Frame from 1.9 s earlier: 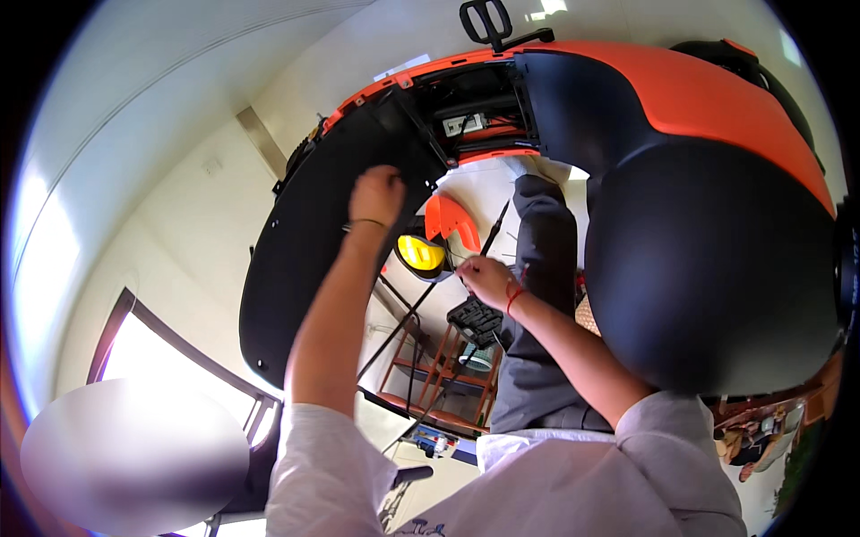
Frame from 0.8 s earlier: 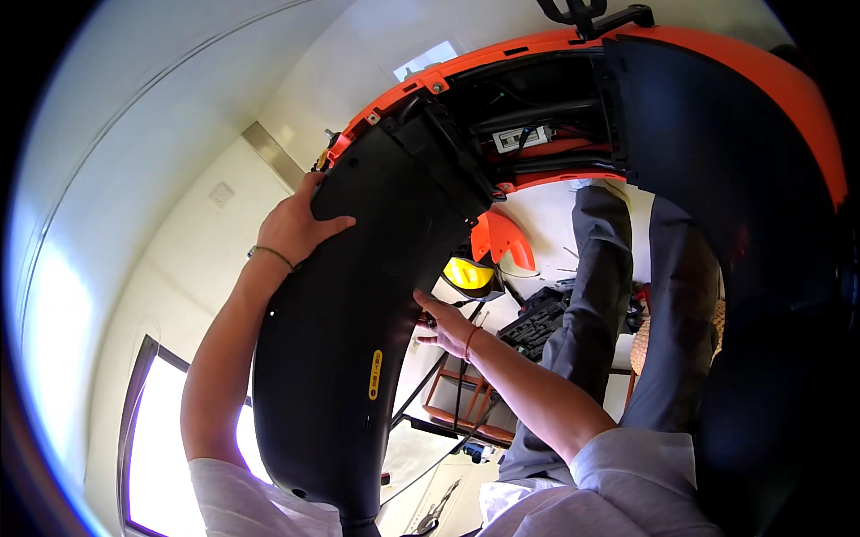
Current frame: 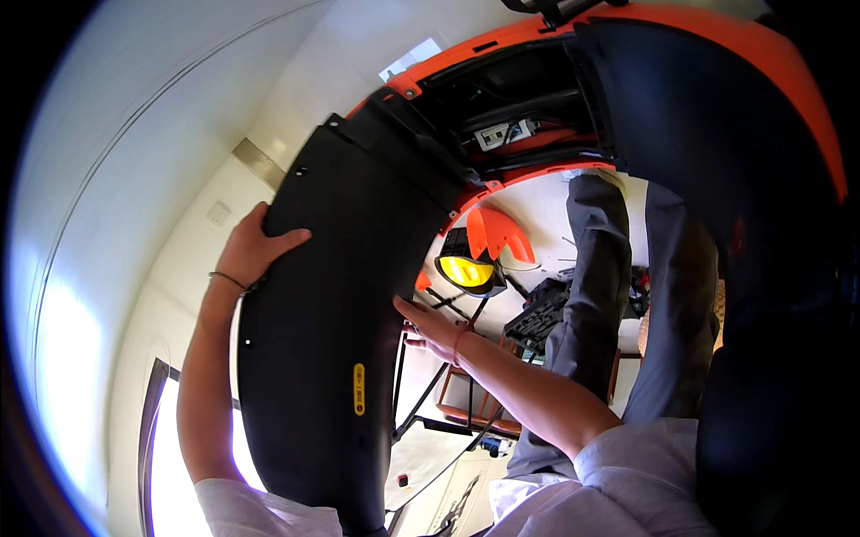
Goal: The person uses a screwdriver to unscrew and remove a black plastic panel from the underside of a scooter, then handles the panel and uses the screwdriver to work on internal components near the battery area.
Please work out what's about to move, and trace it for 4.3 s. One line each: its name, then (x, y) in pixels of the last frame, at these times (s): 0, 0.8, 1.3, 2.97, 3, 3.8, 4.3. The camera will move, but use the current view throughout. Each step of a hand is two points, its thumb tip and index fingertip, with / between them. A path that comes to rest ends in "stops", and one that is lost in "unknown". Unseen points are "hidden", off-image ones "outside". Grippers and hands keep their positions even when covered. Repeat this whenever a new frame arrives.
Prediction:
black plastic panel with yellow sticker: (336, 302) (337, 302) (352, 284) (355, 291) (360, 292) (320, 298) (322, 291)
black-handled screwdriver: hidden hidden hidden (533, 196) (535, 195) (569, 240) (592, 251)
left hand: (313, 232)/(285, 224) (325, 219)/(289, 191) (386, 144)/(352, 109) (420, 124)/(403, 100) (430, 134)/(415, 118) (479, 186)/(481, 186) (479, 180)/(480, 182)
right hand: (400, 298)/(404, 305) (398, 299)/(402, 306) (394, 298)/(399, 301) (519, 208)/(519, 199) (521, 208)/(519, 200) (563, 255)/(562, 251) (590, 267)/(590, 267)

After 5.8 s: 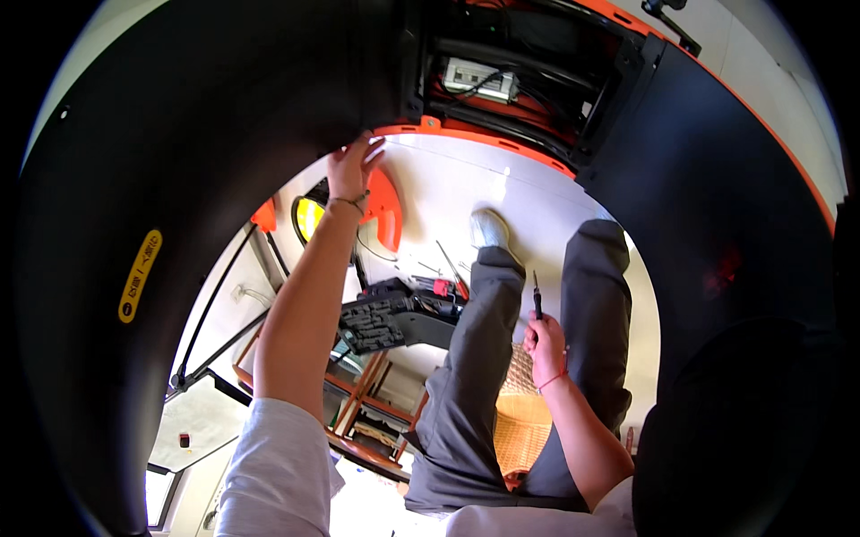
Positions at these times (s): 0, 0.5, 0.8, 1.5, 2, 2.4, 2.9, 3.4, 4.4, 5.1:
black plastic panel with yellow sticker: (175, 148) (184, 131) (188, 134) (188, 140) (193, 132) (194, 124) (206, 123) (224, 270) stops
black-handled screwdriver: (537, 302) (521, 302) (515, 295) outside outside outside (464, 39) (514, 98) (538, 244) (510, 244)
wooden chair with woven cushion: (524, 383) (524, 383) (524, 383) (524, 383) (524, 383) (524, 383) (524, 383) (524, 383) (557, 372) (550, 324)
left hand: (361, 137)/(358, 131) (367, 136)/(370, 138) (368, 134)/(371, 137) (389, 132)/(383, 136) (392, 127)/(388, 131) (420, 111)/(392, 125) (427, 125)/(421, 129) (515, 292)/(512, 284) (571, 341)/(556, 338) (554, 273)/(547, 265)
right hand: (531, 321)/(531, 319) (513, 319)/(513, 316) (509, 312)/(510, 311) outside outside (402, 4)/outside (439, 6)/(441, 5) (502, 108)/(507, 122) (532, 259)/(534, 255) (508, 268)/(509, 251)

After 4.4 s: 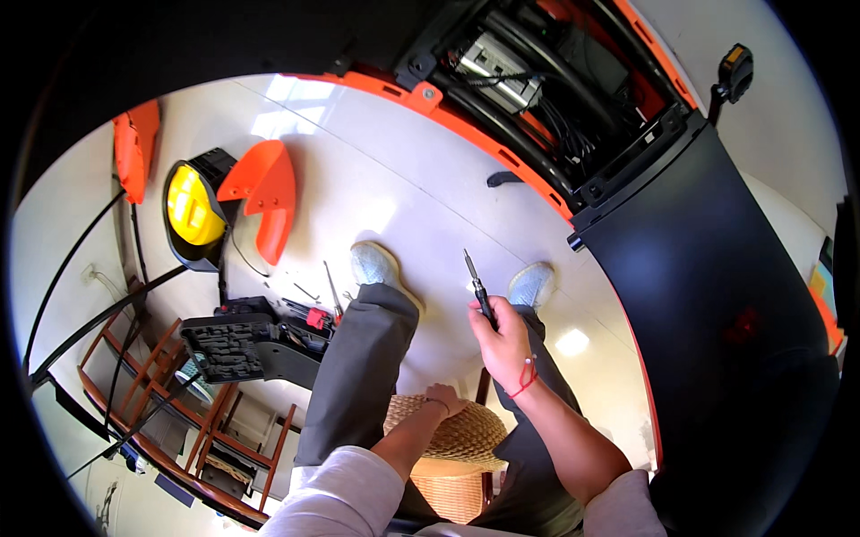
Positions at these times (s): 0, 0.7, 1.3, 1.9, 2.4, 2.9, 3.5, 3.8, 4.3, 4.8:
black-handled screwdriver: (481, 293) (472, 288) outside (483, 35) (464, 23) (444, 19) (439, 15) (442, 10) (444, 10) (449, 7)
wooden chair with woven cushion: (450, 432) (452, 386) (425, 397) stops
left hand: (469, 401)/(449, 396) (461, 325)/(452, 314) (130, 346)/(99, 302) unknown
right hand: (471, 310)/(472, 305) (459, 323)/(462, 298) outside/(554, 507) (434, 35)/(425, 40) (431, 21)/(443, 40) (432, 25)/(439, 42) (421, 21)/(433, 40) (426, 18)/(440, 40) (422, 20)/(434, 37) (419, 14)/(438, 36)

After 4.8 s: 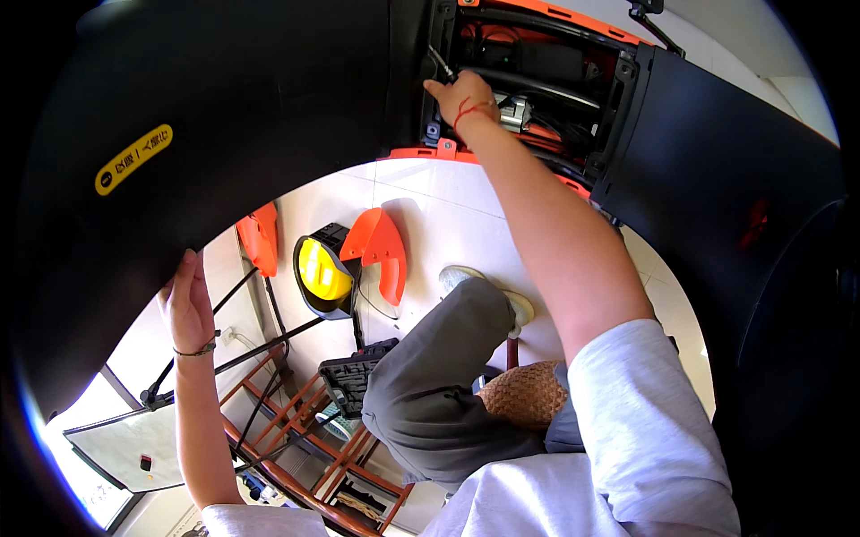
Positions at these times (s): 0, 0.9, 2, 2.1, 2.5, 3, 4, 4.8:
black plastic panel with yellow sticker: (202, 121) outside stops
black-handled screwdriver: (447, 71) (446, 189) (603, 366) (604, 386) hidden hidden hidden hidden
small metal screw: hidden hidden (411, 337) (411, 337) (411, 337) (411, 337) (411, 337) (377, 340)
left hand: (188, 263)/(180, 240) (404, 448)/(395, 429) (468, 358)/(471, 354) (473, 355)/(474, 351) (459, 329)/(456, 327) (446, 323)/(448, 324) (412, 327)/(410, 330) (407, 319)/(408, 323)
right hand: (428, 87)/(454, 94) (432, 169)/(422, 176) (601, 372)/(600, 364) (595, 378)/(595, 372) (578, 389)/(580, 381) (610, 385)/(613, 373) (591, 385)/(596, 370) (580, 384)/(586, 371)

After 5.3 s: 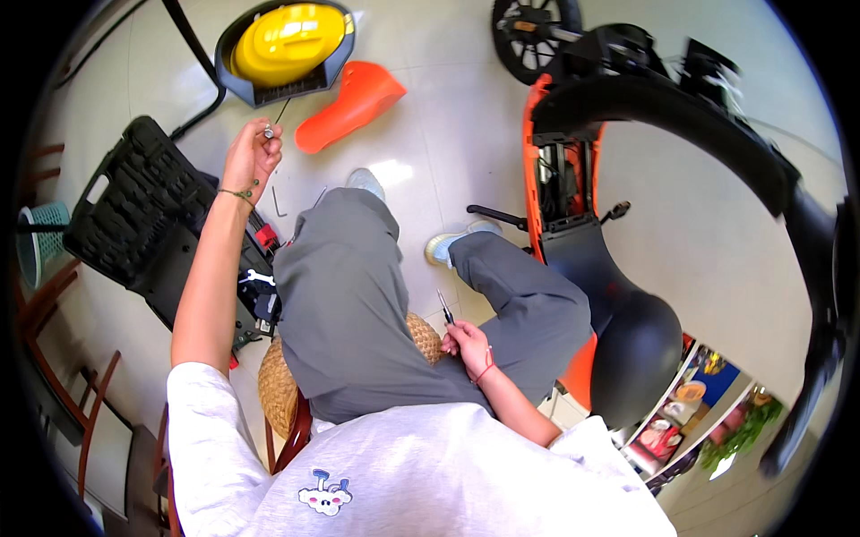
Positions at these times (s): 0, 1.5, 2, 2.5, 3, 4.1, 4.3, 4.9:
black-handled screwdriver: (447, 315) (567, 194) (565, 192) (555, 166) (541, 148) (541, 142) (551, 151) (548, 150)
small metal screw: (269, 133) (543, 152) (538, 148) (529, 127) (526, 113) (552, 127) stops
left hand: (265, 125)/(269, 125) (538, 146)/(536, 148) (535, 140)/(533, 147) (525, 119)/(522, 126) (519, 109)/(519, 115) (543, 131)/(542, 144) (536, 126)/(530, 134) (540, 126)/(533, 136)
right hand: (452, 325)/(447, 328) (569, 204)/(561, 199) (565, 205)/(561, 200) (551, 178)/(550, 178) (538, 157)/(537, 157) (544, 147)/(534, 145) (549, 157)/(548, 159) (550, 165)/(534, 169)

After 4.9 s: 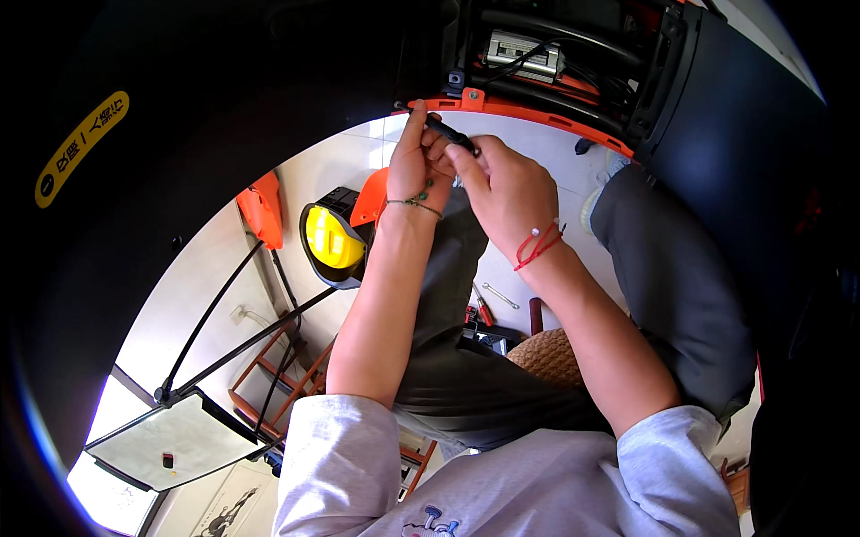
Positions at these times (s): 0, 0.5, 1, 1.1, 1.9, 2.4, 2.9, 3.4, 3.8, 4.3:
left hand: (418, 103)/(436, 117) (423, 109)/(440, 124) (426, 108)/(444, 119) (431, 111)/(448, 123) (429, 113)/(441, 117) (432, 112)/(451, 120) (435, 114)/(451, 124) (429, 109)/(452, 112) (426, 108)/(447, 120) (419, 109)/(440, 122)
right hand: (463, 149)/(481, 155) (454, 140)/(472, 143) (457, 140)/(468, 150) (469, 132)/(458, 157) (465, 133)/(481, 123) (483, 119)/(473, 119) (454, 138)/(455, 139) (467, 128)/(465, 161) (449, 137)/(456, 171) (464, 122)/(458, 126)

